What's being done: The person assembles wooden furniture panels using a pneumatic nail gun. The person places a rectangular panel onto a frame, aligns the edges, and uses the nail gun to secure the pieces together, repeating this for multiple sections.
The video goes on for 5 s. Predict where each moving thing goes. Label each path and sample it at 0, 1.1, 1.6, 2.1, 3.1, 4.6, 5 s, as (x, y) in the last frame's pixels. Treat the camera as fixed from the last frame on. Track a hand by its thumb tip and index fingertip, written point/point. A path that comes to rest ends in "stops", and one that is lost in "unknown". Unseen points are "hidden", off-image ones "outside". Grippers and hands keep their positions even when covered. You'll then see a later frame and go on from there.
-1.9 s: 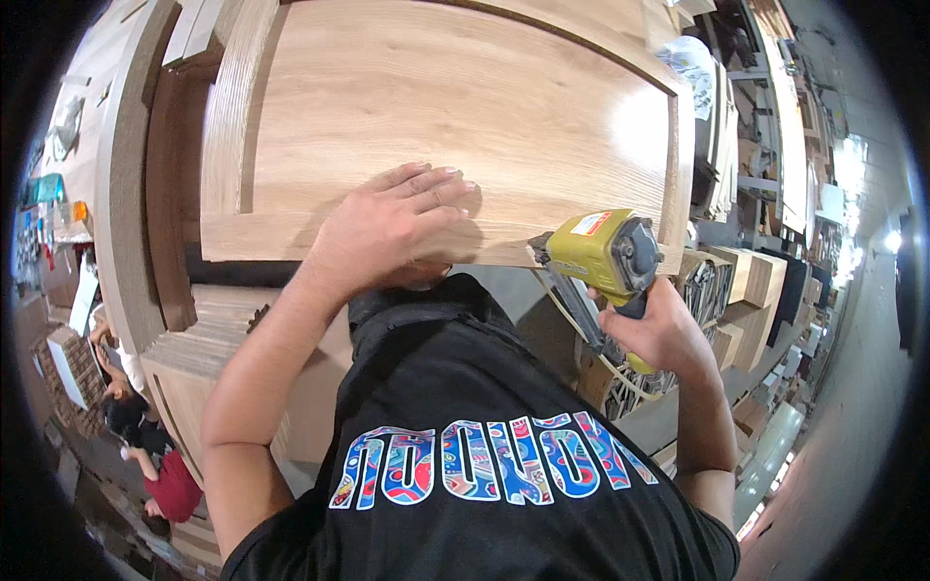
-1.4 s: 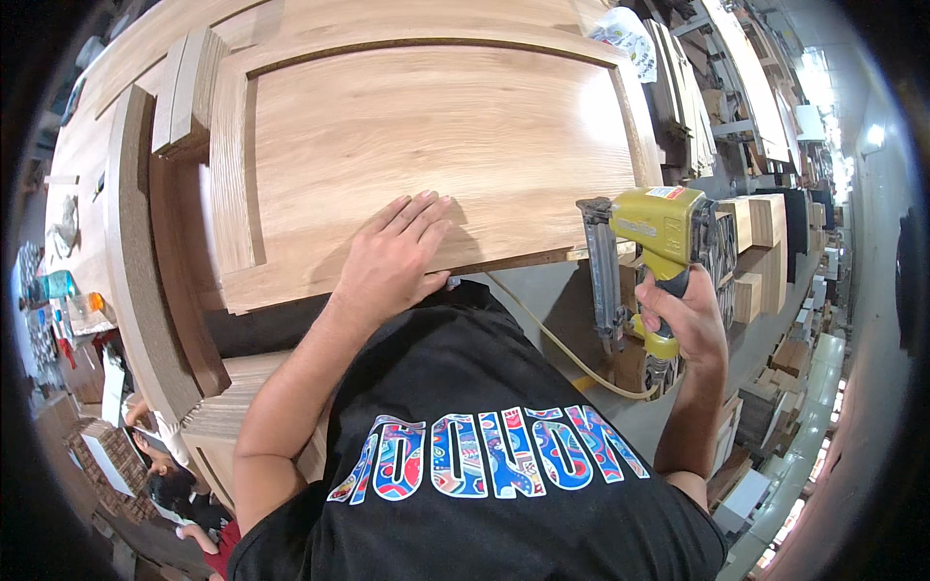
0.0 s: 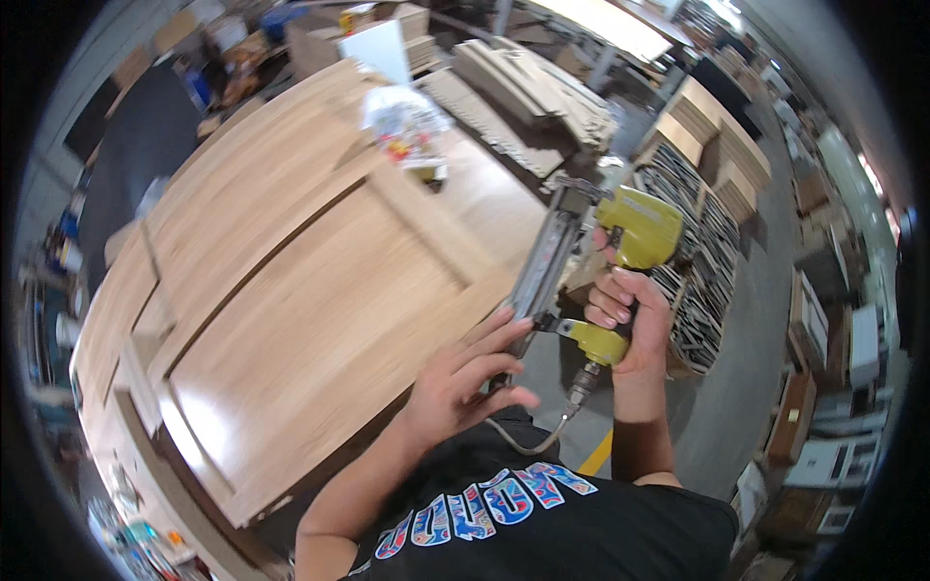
yellow pneumatic nail gun: (622, 247) (657, 208) (649, 270) (649, 269) (651, 255) (682, 229) (682, 228)
strip of nails: hidden hidden hidden hidden (422, 159) (646, 210) (642, 213)
left hand: (530, 410)/(521, 362) (408, 184)/(398, 181) (402, 204)/(399, 182) (427, 182)/(413, 178) (426, 159)/(415, 159) (649, 216)/(637, 203) (644, 220)/(635, 218)
right hand: (621, 272)/(596, 236) (643, 225)/(643, 222) (637, 286)/(637, 284) (635, 287)/(635, 271) (641, 273)/(639, 259) (675, 239)/(663, 224) (675, 242)/(661, 226)

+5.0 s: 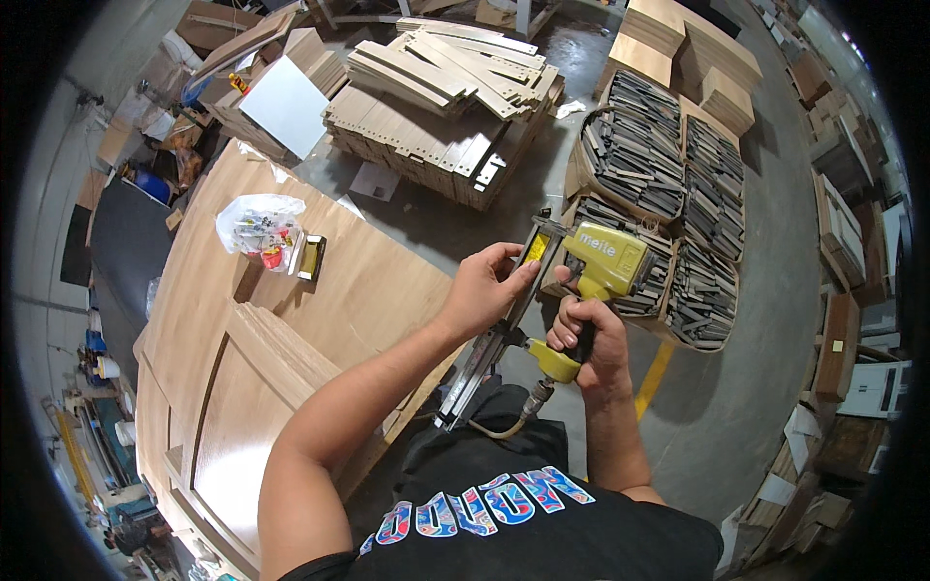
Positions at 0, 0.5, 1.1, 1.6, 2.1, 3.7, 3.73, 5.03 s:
yellow pneumatic nail gun: (593, 270) (553, 268) (346, 365) (241, 477) (305, 507) (315, 497) (314, 497) (289, 513)
strip of nails: (535, 251) (507, 263) hidden hidden hidden hidden hidden hidden
left hand: (535, 266)/(528, 259) (475, 380)/(473, 323) (312, 494)/(326, 385) (308, 528)/(268, 507) (304, 529)/(276, 514) stops
right hand: (576, 303)/(557, 274) (565, 261)/(535, 264) (396, 321)/(391, 353) (267, 487)/(281, 485) (315, 525)/(324, 510) (324, 520)/(332, 510) (323, 519)/(330, 508) (296, 537)/(308, 522)

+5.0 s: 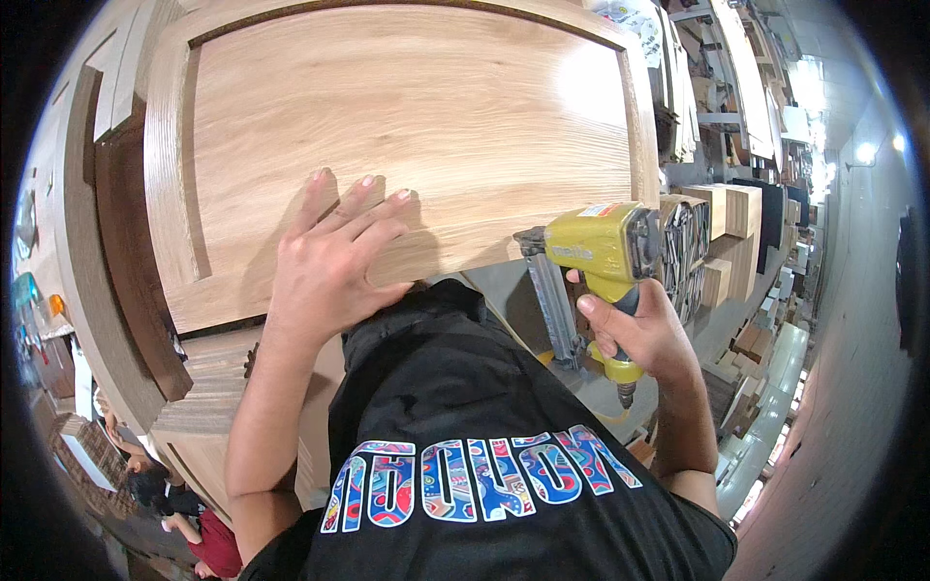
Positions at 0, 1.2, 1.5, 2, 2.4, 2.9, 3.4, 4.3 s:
yellow pneumatic nail gun: (593, 261) (517, 265) (512, 265) (411, 274) (407, 265) (302, 271) (287, 275) (185, 299)
left hand: (399, 280)/(398, 237) (341, 289)/(339, 239) (303, 296)/(292, 252) (304, 292)/(300, 231) (251, 303)/(240, 235) (227, 305)/(193, 230) (234, 303)/(185, 216) (218, 288)/(182, 206)
right hand: (581, 301)/(576, 285) (500, 324)/(503, 303) (498, 319)/(507, 309) (406, 342)/(420, 304) (411, 330)/(436, 307) (321, 339)/(356, 310) (314, 345)/(344, 298) (230, 347)/(247, 309)

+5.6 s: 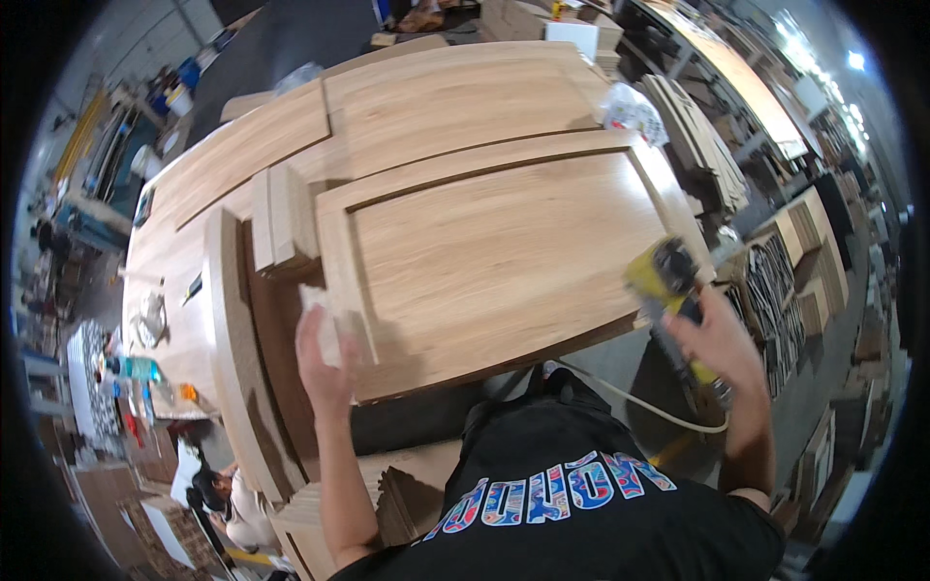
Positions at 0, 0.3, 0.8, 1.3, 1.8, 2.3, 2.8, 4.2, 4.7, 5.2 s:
yellow pneumatic nail gun: (666, 288) (721, 217) (656, 233) (673, 230) stops
framed wooden door panel: (501, 254) (501, 254) (501, 254) (519, 217) (499, 161) (465, 111) (464, 118) (461, 111) stops
long wooden strip: hidden hidden hidden hidden hidden hidden hidden (225, 312) (233, 350) (222, 304)
left hand: (353, 336)/(325, 312) (493, 371)/(479, 330) (460, 377)/(467, 333) (462, 336)/(459, 289) (440, 225)/(432, 188) (422, 157)/(416, 133) (365, 209)/(337, 177) (336, 177)/(310, 175) (288, 379)/(274, 387) (258, 363)/(241, 367)
right hand: (666, 319)/(671, 286) (719, 248)/(730, 223) (650, 251)/(663, 230) (666, 271)/(656, 229) (621, 186)/(612, 153) (580, 135)/(567, 107) (600, 152)/(600, 129) (613, 136)/(615, 136) (673, 132)/(671, 129) (692, 143)/(688, 136)

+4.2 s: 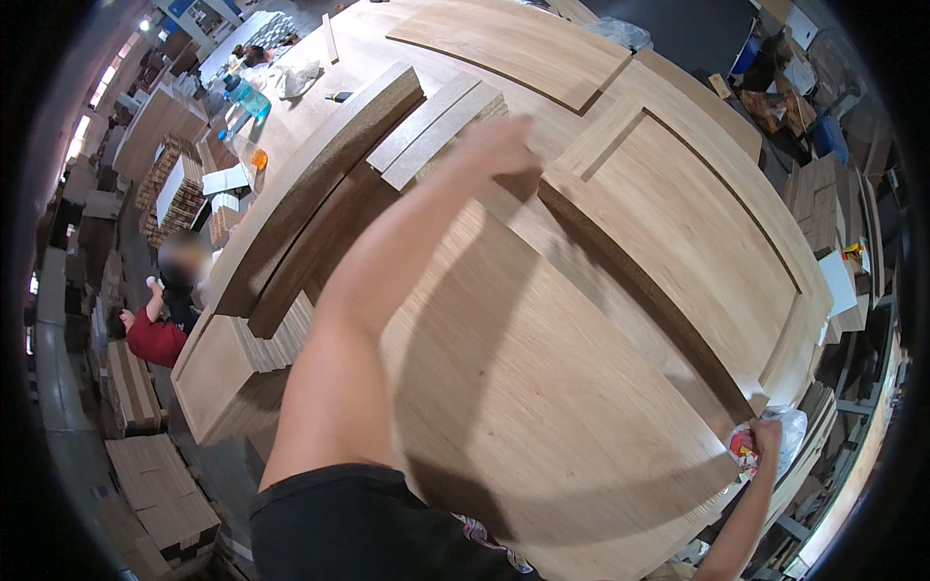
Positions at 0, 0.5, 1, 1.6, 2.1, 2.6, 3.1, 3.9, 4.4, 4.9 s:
long wooden strip: (302, 167) (297, 189) (305, 159) (610, 371) (658, 388) (670, 398) (671, 396) (664, 394) (672, 394) (656, 370)
left hand: (522, 161)/(507, 129) (318, 249)/(304, 241) (296, 225)/(284, 211) (513, 322)/(547, 289) (548, 312)/(581, 274) (555, 318)/(585, 282) (667, 424)/(687, 376) (685, 444)/(699, 399) (557, 319)/(573, 273) (414, 197)/(434, 157)
right hand: (749, 415)/(751, 417) (768, 489)/(772, 482) (759, 518)/(767, 507) (732, 459)/(727, 447) (717, 458)/(716, 458) (717, 460)/(719, 461) (716, 457)/(724, 451) (711, 457)/(730, 436) stops

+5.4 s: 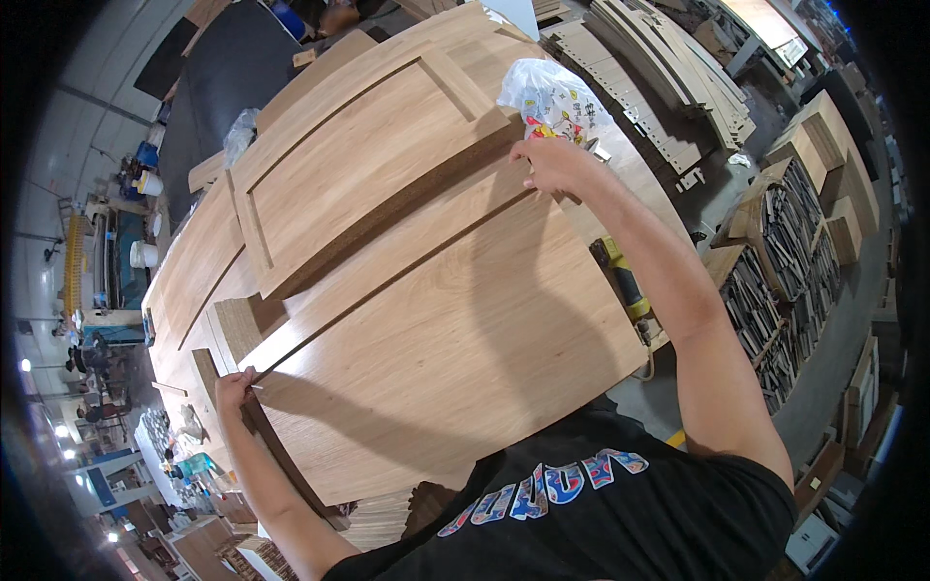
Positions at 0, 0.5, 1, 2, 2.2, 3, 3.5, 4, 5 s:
yellow pneumatic nail gun: (612, 261) (612, 261) (612, 261) (612, 261) (612, 261) (655, 172) (539, 140) (537, 140) (489, 155)
long wooden strip: (378, 261) (372, 267) (368, 274) (378, 264) (379, 264) (383, 265) (376, 276) (372, 277) (360, 286)
left hand: (250, 373)/(250, 385) (246, 367)/(230, 370) (471, 225)/(448, 192) (481, 220)/(458, 195) (485, 220)/(457, 196) (489, 218)/(459, 196) (487, 219)/(464, 197) (488, 220)/(465, 194) (376, 293)/(354, 271)
right hand: (523, 186)/(512, 161) (522, 168)/(521, 169) (527, 172)/(522, 165) (524, 179)/(515, 151) (572, 200)/(581, 180) (661, 216)/(658, 207) (556, 186)/(558, 178) (559, 186)/(559, 176) (524, 206)/(521, 193)

